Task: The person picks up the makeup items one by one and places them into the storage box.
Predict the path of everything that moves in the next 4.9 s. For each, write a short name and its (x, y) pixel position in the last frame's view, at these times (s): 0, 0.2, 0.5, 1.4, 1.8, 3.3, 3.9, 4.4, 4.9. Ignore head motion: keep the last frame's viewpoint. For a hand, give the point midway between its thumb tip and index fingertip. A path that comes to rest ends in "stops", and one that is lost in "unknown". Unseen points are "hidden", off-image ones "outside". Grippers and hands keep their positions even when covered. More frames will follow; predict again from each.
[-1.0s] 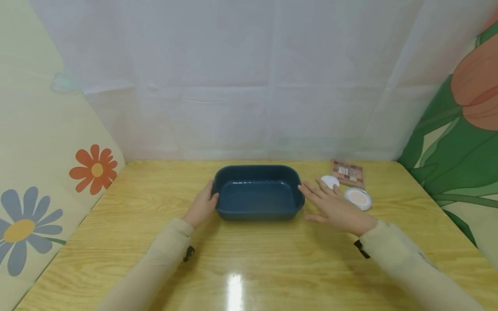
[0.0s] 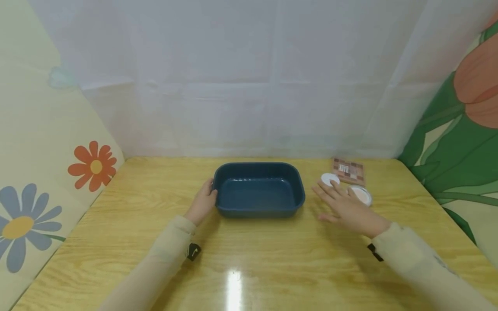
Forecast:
right hand: (319, 204) (322, 204) (323, 204) (339, 199) (341, 197) (354, 191) stops

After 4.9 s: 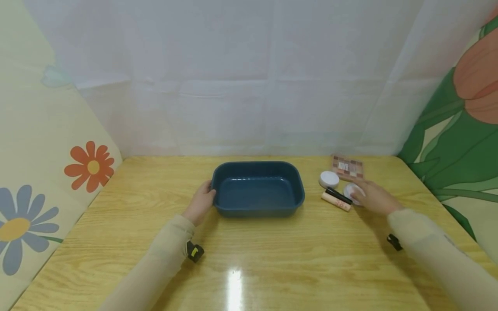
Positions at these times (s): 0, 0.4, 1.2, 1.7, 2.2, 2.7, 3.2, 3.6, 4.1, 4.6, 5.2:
round pink blush compact: (355, 194) (355, 194) (353, 192) (355, 192) (357, 192) (359, 192) (352, 191) (347, 190) (342, 190) (338, 189) (330, 186)

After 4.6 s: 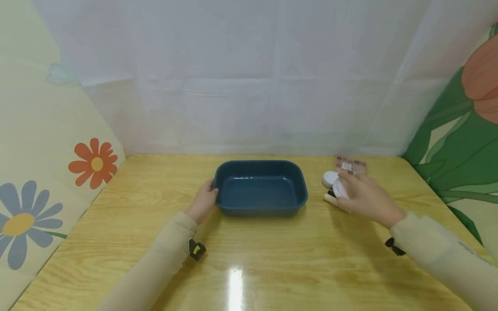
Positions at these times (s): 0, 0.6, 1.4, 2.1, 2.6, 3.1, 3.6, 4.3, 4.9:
round pink blush compact: (341, 190) (334, 187) (324, 186) (316, 185) (306, 184) (299, 186) (292, 187) (285, 187) (275, 183)
right hand: (339, 186) (333, 185) (324, 185) (316, 185) (306, 184) (300, 185) (292, 188) (284, 188) (274, 184)

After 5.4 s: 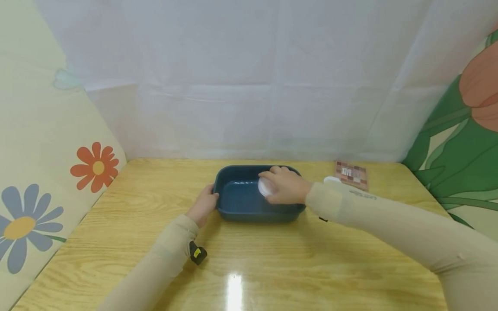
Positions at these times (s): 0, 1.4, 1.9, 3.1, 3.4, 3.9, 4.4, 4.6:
round pink blush compact: (266, 187) (249, 187) (245, 189) (236, 193) stops
right hand: (264, 187) (246, 189) (243, 191) (235, 194) (234, 193) stops

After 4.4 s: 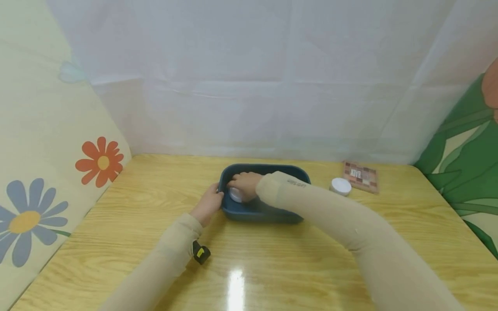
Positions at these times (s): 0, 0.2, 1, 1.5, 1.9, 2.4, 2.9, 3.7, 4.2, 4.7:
right hand: (235, 194) (235, 193) (240, 188) (246, 189) (249, 190) (253, 191) (257, 192) (264, 191) unknown

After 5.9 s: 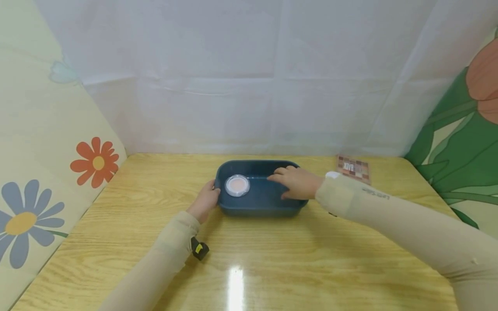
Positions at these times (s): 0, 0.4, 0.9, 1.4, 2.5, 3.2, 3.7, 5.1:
right hand: (276, 190) (279, 190) (283, 189) (287, 188) (297, 185) (306, 184) (313, 184) (325, 181)

